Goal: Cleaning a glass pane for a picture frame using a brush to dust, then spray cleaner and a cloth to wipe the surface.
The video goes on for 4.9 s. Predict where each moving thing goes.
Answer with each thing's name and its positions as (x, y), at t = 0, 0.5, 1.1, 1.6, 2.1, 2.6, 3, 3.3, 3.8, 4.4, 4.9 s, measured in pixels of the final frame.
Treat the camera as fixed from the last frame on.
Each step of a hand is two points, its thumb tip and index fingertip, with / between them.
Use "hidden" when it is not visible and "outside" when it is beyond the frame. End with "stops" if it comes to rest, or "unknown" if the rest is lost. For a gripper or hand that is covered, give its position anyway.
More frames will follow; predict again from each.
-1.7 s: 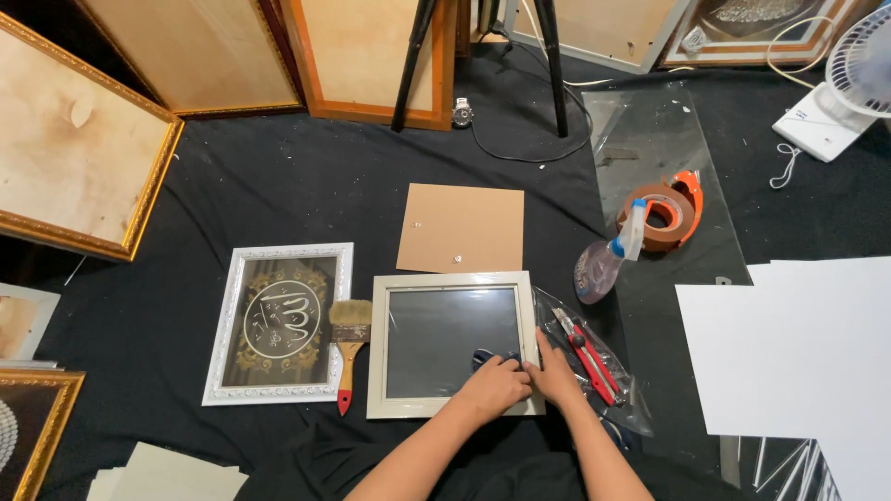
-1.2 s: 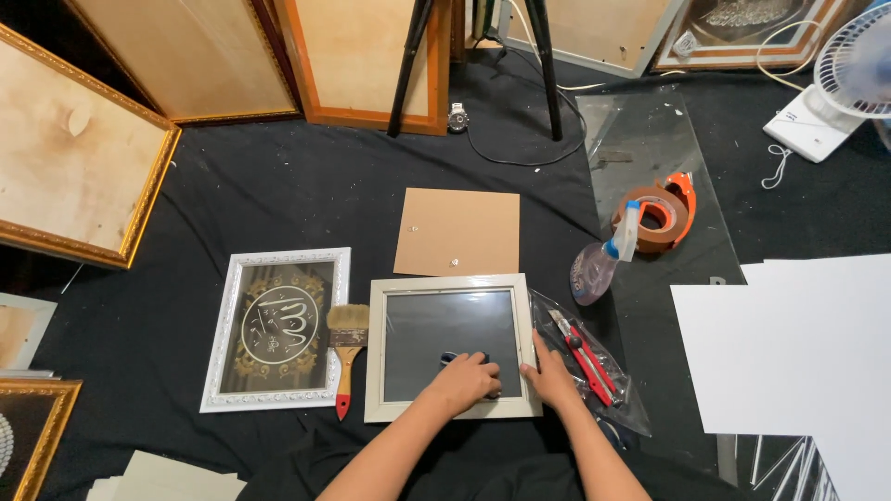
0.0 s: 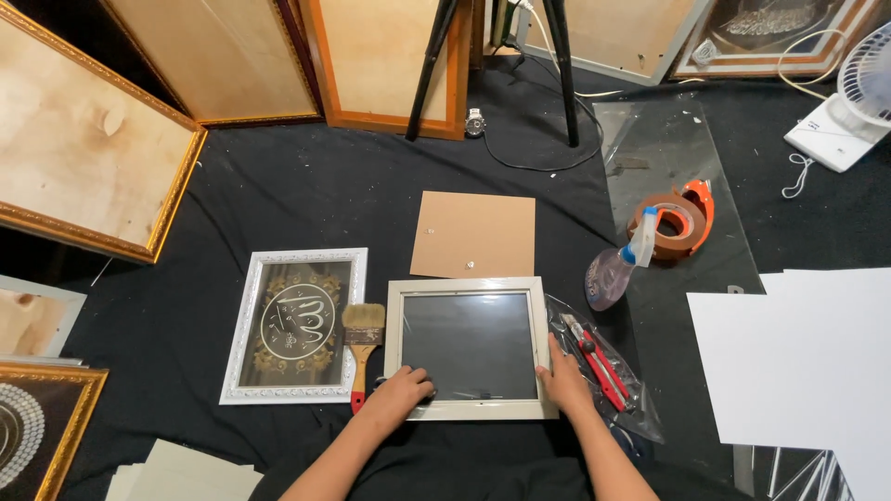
dark blue cloth: (390, 384) (491, 381) (441, 382) (386, 380) (392, 378) (486, 376) (483, 376) (418, 365) (400, 373) (494, 360) (480, 362)
left hand: (411, 394)/(428, 395) (514, 394)/(526, 397) (455, 395)/(472, 395) (428, 414)/(421, 393) (401, 386)/(412, 376) (516, 381)/(519, 374) (509, 379)/(512, 376) (430, 374)/(433, 371) (409, 373)/(417, 365) (519, 364)/(521, 356) (500, 355)/(505, 354)

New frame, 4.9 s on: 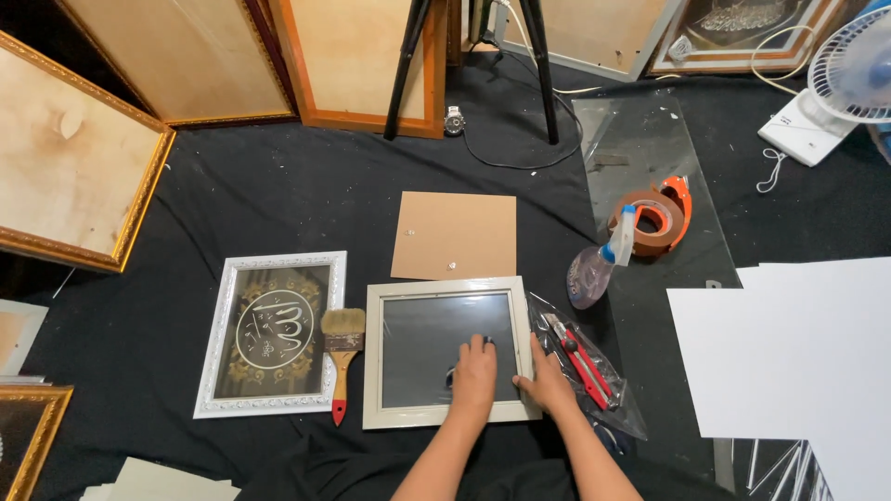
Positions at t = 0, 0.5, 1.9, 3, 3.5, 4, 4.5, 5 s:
dark blue cloth: (462, 367) (376, 353) (378, 330) (434, 317) (400, 317) (486, 323) (406, 311) (384, 311)
left hand: (483, 360)/(487, 358) (379, 355)/(386, 350) (376, 341)/(385, 327) (440, 329)/(443, 318) (402, 330)/(411, 312) (503, 319)/(510, 305) (414, 319)/(417, 304) (380, 322)/(382, 301)

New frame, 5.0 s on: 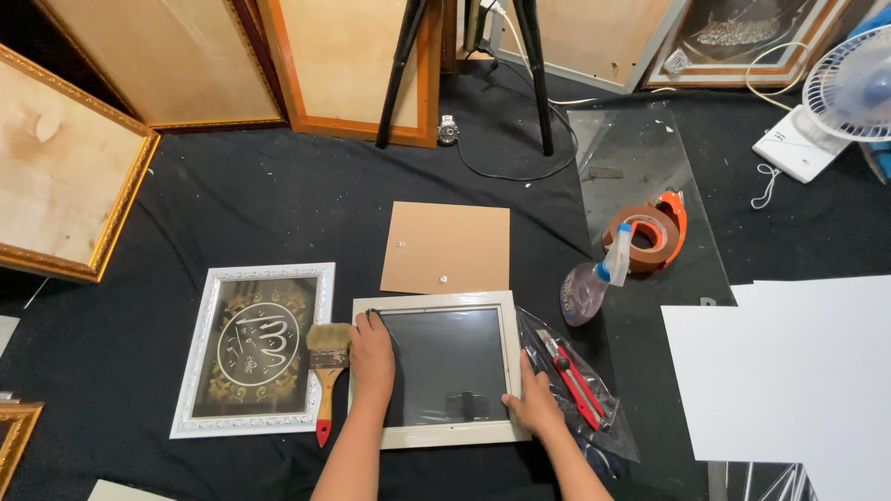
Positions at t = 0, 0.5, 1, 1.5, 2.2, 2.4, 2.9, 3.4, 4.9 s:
dark blue cloth: (372, 324) (398, 336) (470, 334) (456, 328) (378, 332) (416, 331) (479, 331) (392, 336) (394, 361)
left hand: (368, 336)/(370, 314) (404, 333)/(406, 324) (480, 326)/(481, 316) (474, 327)/(479, 319) (385, 335)/(384, 319) (423, 334)/(423, 321) (496, 328)/(498, 321) (401, 346)/(403, 325) (398, 377)/(401, 351)

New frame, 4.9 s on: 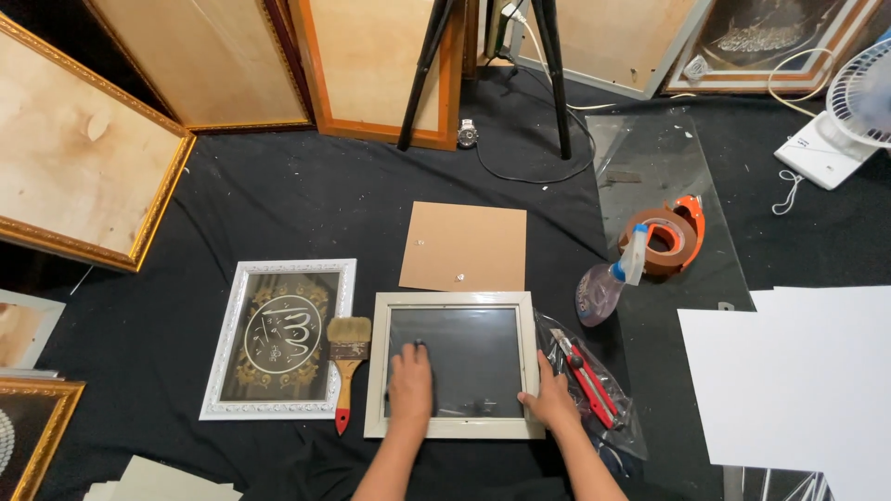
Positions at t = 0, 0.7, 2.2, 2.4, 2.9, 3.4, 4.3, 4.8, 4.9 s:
dark blue cloth: (412, 355) (479, 366) (473, 382) (498, 387) (383, 400) (407, 404) (479, 402) (372, 410) (367, 415)
left hand: (416, 371)/(419, 345) (491, 372)/(495, 358) (483, 392)/(489, 369) (516, 393)/(520, 383) (411, 385)/(414, 380) (422, 392)/(431, 384) (505, 398)/(511, 386) (391, 397)/(397, 385) (383, 398)/(388, 381)

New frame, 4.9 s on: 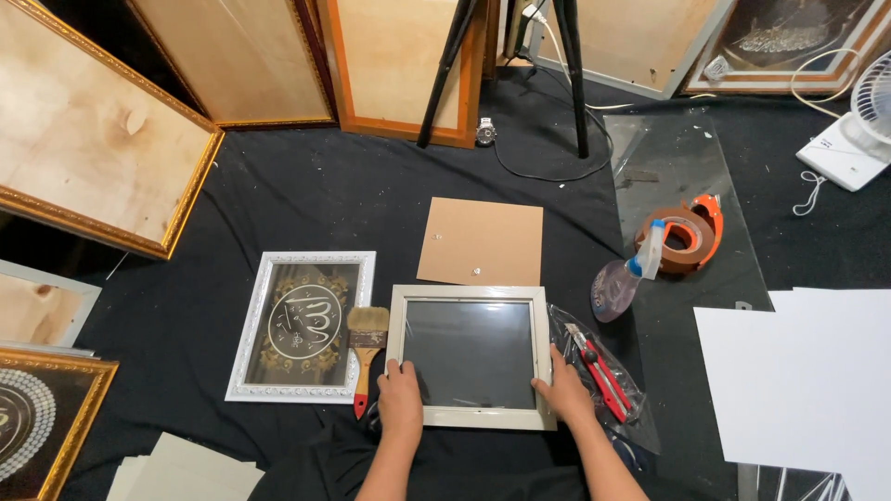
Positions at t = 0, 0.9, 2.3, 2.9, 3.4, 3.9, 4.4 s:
dark blue cloth: (384, 401) (488, 396) (494, 395) (469, 388) (442, 398) (406, 397) (367, 403)
left hand: (400, 385)/(405, 370) (515, 400)/(522, 395) (527, 404)/(530, 402) (491, 405)/(504, 407) (454, 404)/(472, 408) (429, 404)/(439, 405) (395, 399)/(408, 398)
right hand: (534, 379)/(554, 345) (542, 363)/(553, 345) (542, 364)/(551, 347) (539, 367)/(551, 346) (532, 379)/(546, 350) (534, 379)/(544, 351) (543, 379)/(557, 353)

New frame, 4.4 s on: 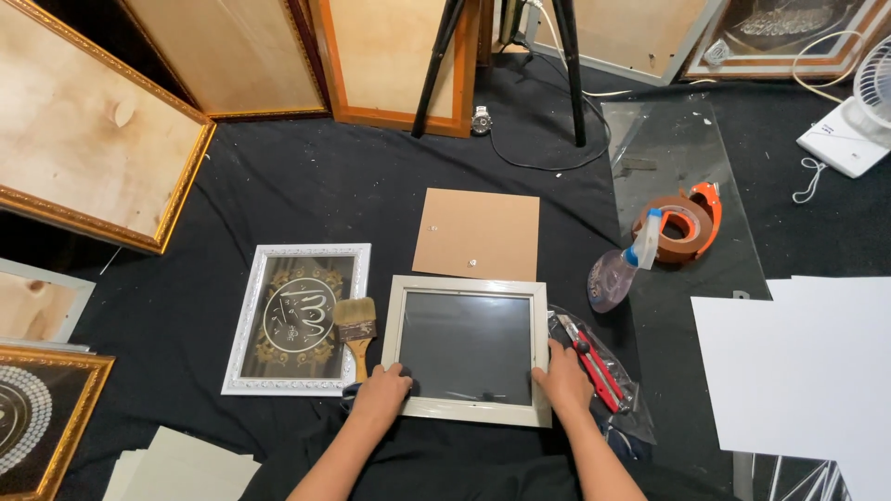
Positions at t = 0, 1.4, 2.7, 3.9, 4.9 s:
dark blue cloth: (362, 394) (530, 386) (426, 384) (414, 396) (487, 388)
left hand: (390, 389)/(402, 388) (531, 413)/(547, 391) (394, 395)/(396, 382) (393, 392)/(390, 372) (388, 405)/(386, 369)
right hand: (536, 368)/(551, 342) (558, 360)/(563, 336) (439, 392)/(427, 365) (420, 399)/(405, 399) (504, 390)/(478, 397)

